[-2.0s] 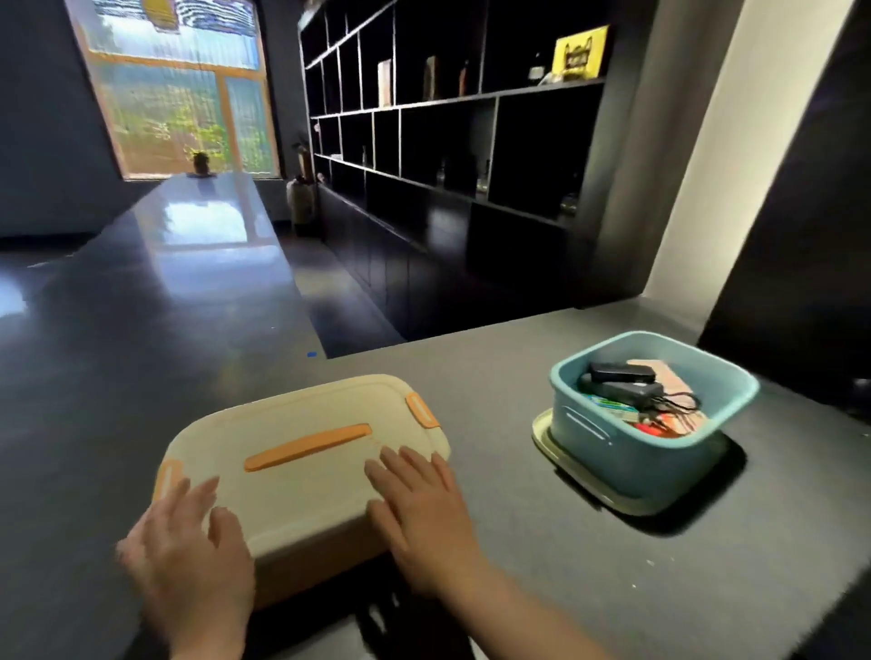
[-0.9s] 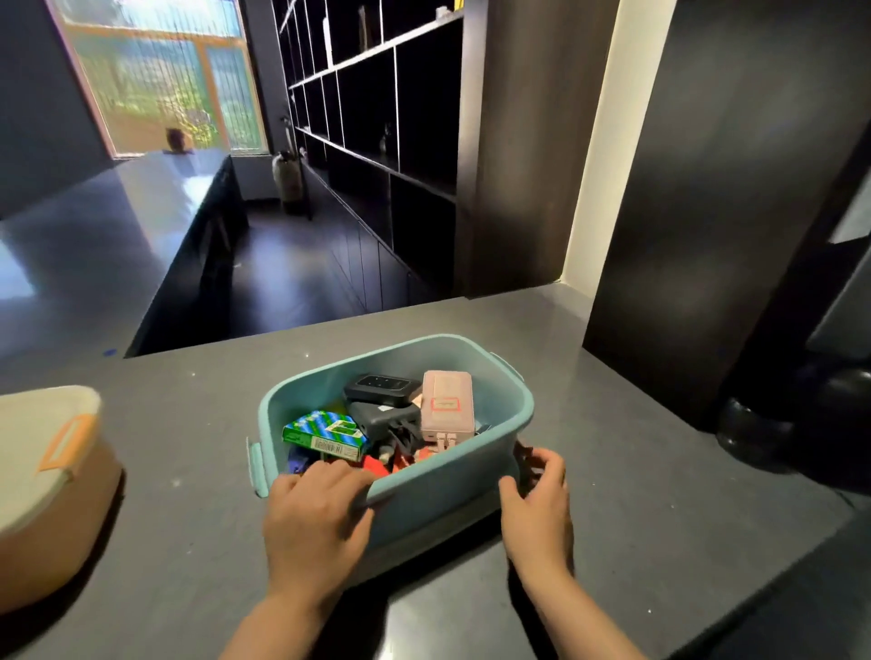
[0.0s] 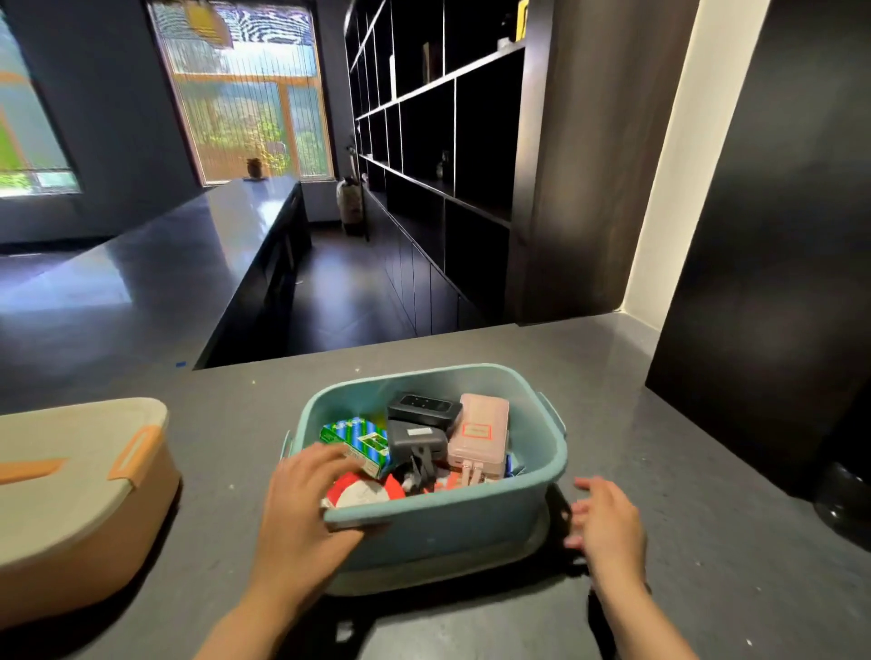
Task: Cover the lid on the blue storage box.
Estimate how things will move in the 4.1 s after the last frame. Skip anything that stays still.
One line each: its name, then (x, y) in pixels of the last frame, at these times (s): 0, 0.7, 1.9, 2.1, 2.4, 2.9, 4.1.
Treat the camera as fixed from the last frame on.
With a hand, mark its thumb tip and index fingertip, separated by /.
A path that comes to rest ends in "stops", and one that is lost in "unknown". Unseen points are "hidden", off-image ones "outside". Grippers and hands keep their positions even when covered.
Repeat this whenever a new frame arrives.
blue storage box: (429, 469) (456, 480) (372, 433) (290, 476) (283, 487) (323, 475) (373, 449)
cream lid with blue handle: (435, 572) (435, 572) (435, 572) (435, 572) (435, 572) (435, 572) (628, 503)
left hand: (378, 521)/(366, 461) (366, 498)/(392, 496) (261, 478)/(267, 429) (176, 519)/(182, 467) (158, 528)/(171, 472) (221, 528)/(226, 488) (499, 547)/(515, 488)
right hand: (591, 483)/(568, 490) (569, 465)/(575, 420) (496, 427)/(498, 432) (424, 444)/(423, 449) (414, 450)/(412, 454) (444, 462)/(445, 462) (601, 547)/(608, 513)

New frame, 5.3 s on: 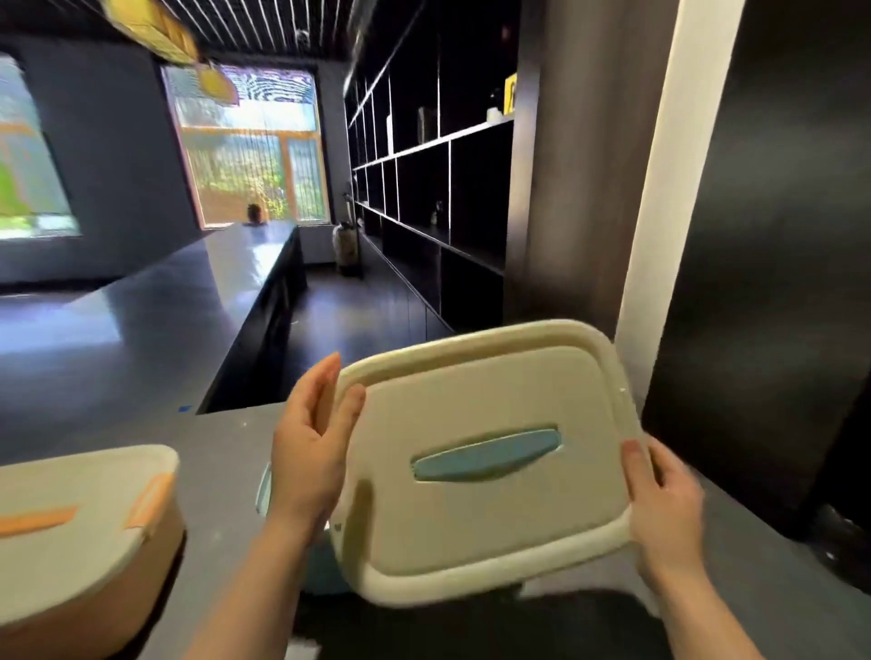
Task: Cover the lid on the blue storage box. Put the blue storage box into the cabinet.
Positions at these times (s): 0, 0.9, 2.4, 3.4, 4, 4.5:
cream lid with blue handle: (483, 459) (398, 459) (395, 462) (396, 472) hidden hidden
left hand: (357, 389)/(342, 359) (400, 477)/(386, 464) (299, 486)/(290, 478) (131, 621)/(121, 583) unknown
right hand: (635, 437)/(617, 437) (499, 452)/(505, 457) (377, 492)/(397, 443) (319, 521)/(331, 491) unknown

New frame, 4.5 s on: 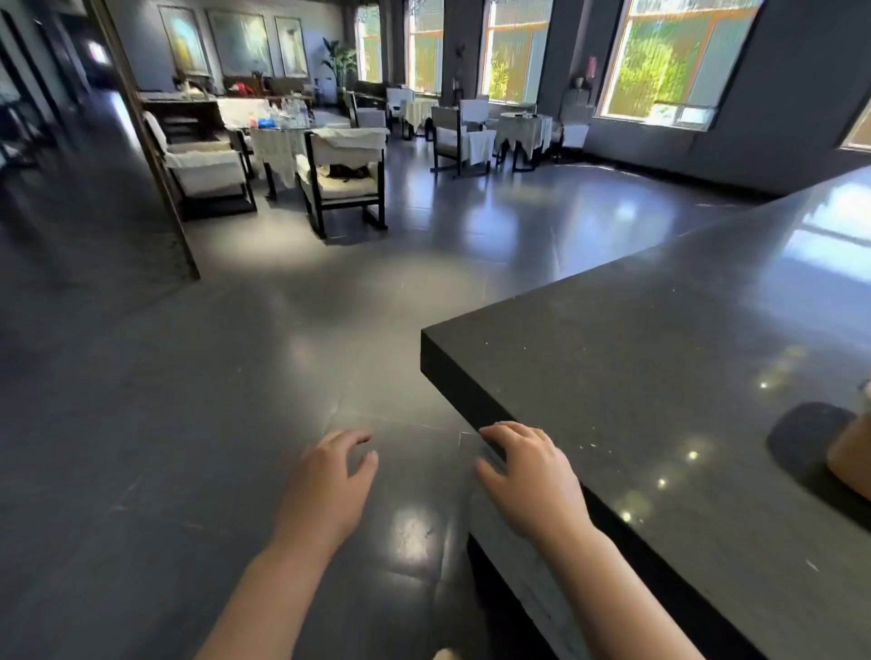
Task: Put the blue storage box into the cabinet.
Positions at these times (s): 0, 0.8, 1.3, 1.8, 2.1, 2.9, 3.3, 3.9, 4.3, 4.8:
left hand: (372, 450)/(371, 430) (347, 238)/(349, 234) (423, 194)/(429, 194) (487, 164)/(490, 165) (523, 158)/(527, 158) (638, 150)/(640, 151) (670, 151)/(672, 152) (737, 139)/(739, 139) (755, 140)/(756, 140) (785, 139)/(785, 140)
right hand: (482, 454)/(477, 420) (398, 248)/(403, 241) (450, 208)/(461, 206) (506, 177)/(514, 176) (542, 167)/(549, 167) (650, 159)/(657, 159) (681, 157)/(687, 158) (744, 147)/(750, 147) (773, 139)/(778, 139) (801, 141)/(806, 141)

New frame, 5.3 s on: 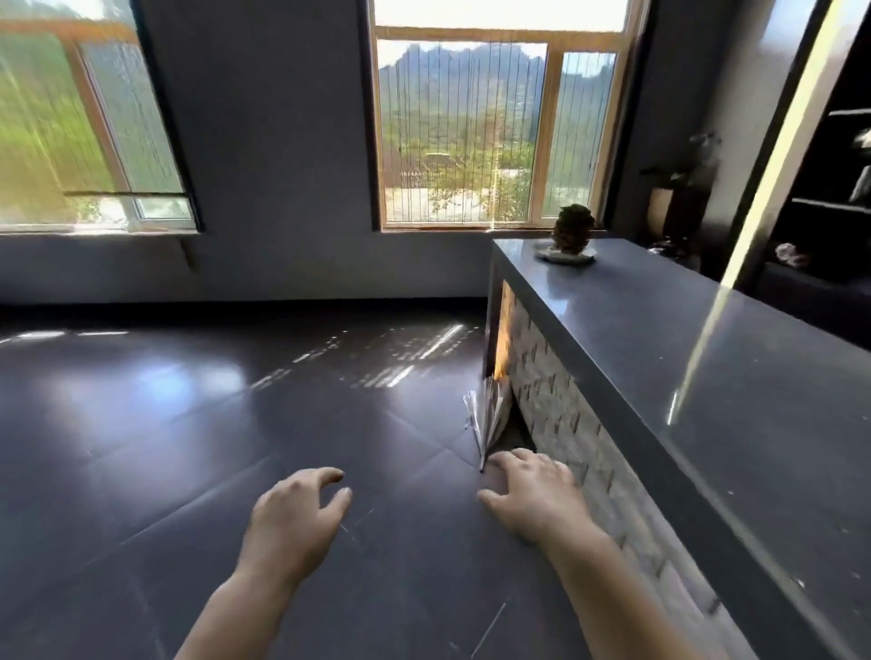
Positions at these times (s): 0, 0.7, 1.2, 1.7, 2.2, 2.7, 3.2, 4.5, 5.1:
left hand: (348, 487)/(343, 468) (391, 293)/(391, 291) (391, 254)/(391, 254) (408, 228)/(409, 228) (449, 210)/(450, 211) (491, 206)/(493, 207) (558, 215)/(561, 217) (735, 240)/(738, 246) outside
right hand: (478, 485)/(488, 451) (427, 303)/(436, 296) (423, 253)/(427, 251) (432, 232)/(438, 228) (466, 218)/(472, 217) (506, 214)/(513, 215) (564, 220)/(573, 223) (716, 251)/(721, 256) (833, 273)/(842, 279)

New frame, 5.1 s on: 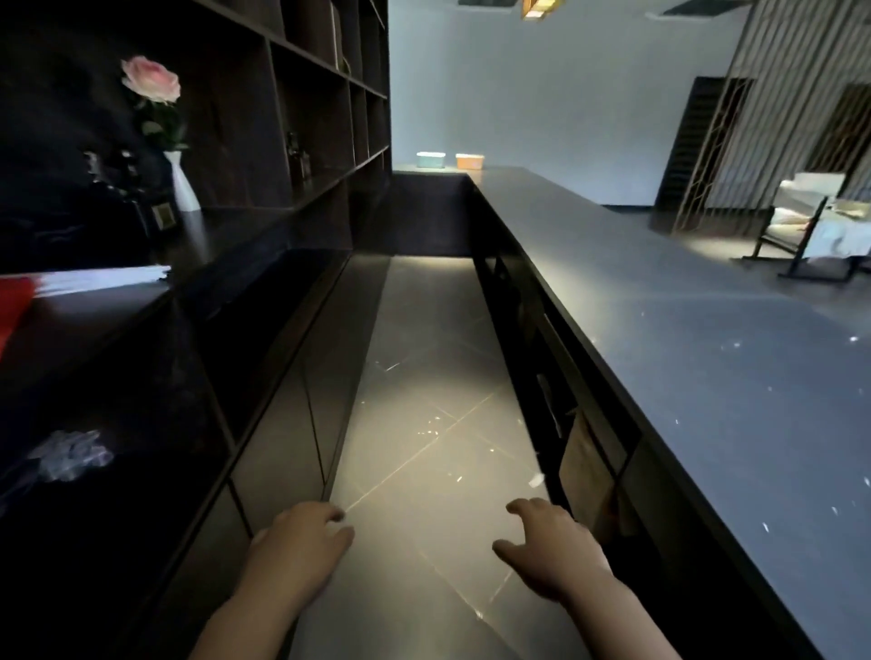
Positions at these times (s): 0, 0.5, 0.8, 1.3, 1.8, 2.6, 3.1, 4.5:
left hand: (353, 519)/(345, 504) (414, 334)/(412, 333) (411, 285)/(408, 284) (407, 240)/(403, 239) (417, 221)/(414, 222) (409, 191)/(409, 192) (419, 179)/(418, 180) (426, 167)/(424, 167)
right hand: (496, 532)/(505, 493) (488, 347)/(498, 337) (460, 293)/(465, 289) (435, 244)/(441, 241) (442, 220)/(446, 219) (426, 191)/(430, 190) (434, 182)/(437, 181) (440, 166)/(442, 166)

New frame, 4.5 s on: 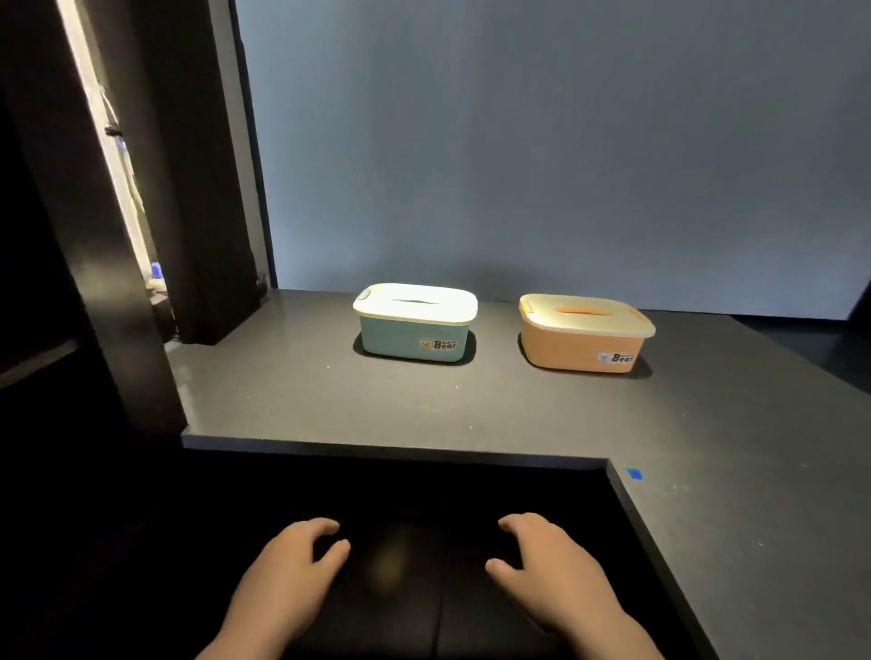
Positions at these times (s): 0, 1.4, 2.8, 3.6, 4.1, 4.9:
cream lid with blue handle: (415, 302) (417, 304) (295, 417) hidden hidden hidden
left hand: (350, 536)/(343, 513) (374, 301)/(358, 295) (206, 515)/(145, 527) unknown
right hand: (482, 548)/(493, 503) (454, 309)/(475, 308) (303, 384)/(316, 366) unknown

